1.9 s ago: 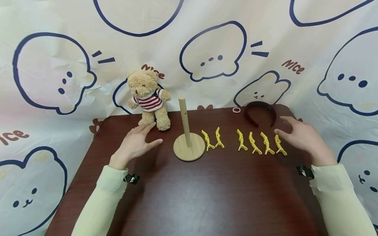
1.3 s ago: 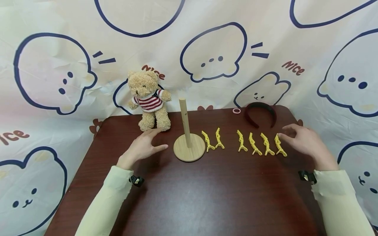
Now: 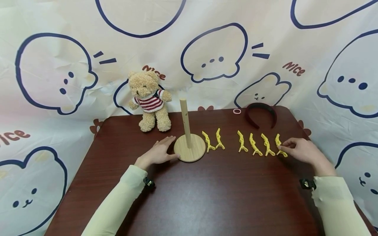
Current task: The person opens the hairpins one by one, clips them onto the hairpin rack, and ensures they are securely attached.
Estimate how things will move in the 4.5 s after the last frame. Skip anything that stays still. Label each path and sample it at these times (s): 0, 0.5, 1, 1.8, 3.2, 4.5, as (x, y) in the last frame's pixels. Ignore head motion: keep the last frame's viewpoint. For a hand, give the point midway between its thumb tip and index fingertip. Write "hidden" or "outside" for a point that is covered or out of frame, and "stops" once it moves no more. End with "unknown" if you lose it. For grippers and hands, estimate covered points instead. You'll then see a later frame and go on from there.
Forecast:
yellow hair clip: (279, 145) (279, 145) (279, 145) (279, 145) (276, 137) (231, 140)
right hand: (277, 147) (277, 151) (277, 155) (278, 156) (278, 145) (237, 146)

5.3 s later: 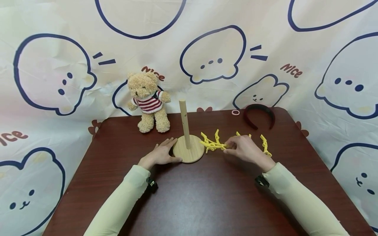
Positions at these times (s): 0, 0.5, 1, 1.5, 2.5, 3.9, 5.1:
yellow hair clip: (213, 145) (206, 146) (197, 147) (192, 147) stops
right hand: (221, 149) (214, 149) (205, 150) (199, 150) (196, 148) (199, 146) (223, 142)

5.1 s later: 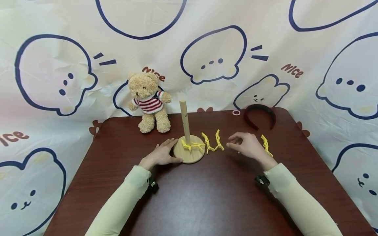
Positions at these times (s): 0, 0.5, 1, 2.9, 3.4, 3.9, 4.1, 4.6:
right hand: (224, 143) (234, 144) (242, 145) (262, 154) (266, 153) (267, 154) (268, 153) (270, 147)

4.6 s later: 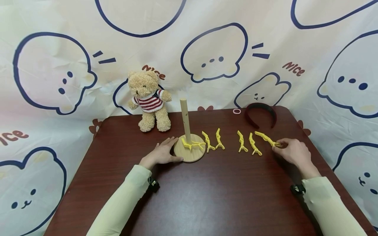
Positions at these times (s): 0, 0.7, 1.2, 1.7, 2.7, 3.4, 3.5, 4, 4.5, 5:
yellow hair clip: (267, 139) (252, 135) (240, 134) (231, 134) (210, 137) (198, 136) (197, 136) (193, 136) stops
right hand: (271, 146) (258, 142) (246, 141) (236, 141) (216, 143) (203, 142) (203, 142) (199, 143) stops

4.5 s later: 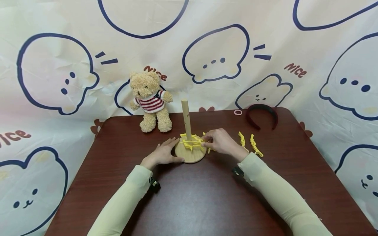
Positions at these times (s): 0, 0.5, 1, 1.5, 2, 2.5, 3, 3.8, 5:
right hand: (198, 143) (198, 143) (198, 143) (198, 142) (205, 141) (218, 143) (233, 144) (251, 148) (257, 154)

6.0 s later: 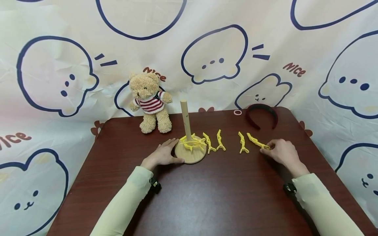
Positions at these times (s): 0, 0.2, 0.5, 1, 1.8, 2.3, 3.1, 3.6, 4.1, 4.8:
yellow hair clip: (257, 142) (256, 140) (249, 137) (235, 136) (220, 137) (213, 139) (202, 138) (195, 139) (192, 139) (191, 139)
right hand: (260, 150) (259, 147) (255, 144) (242, 142) (227, 143) (223, 143) (211, 142) (204, 140) (201, 139) (199, 139)

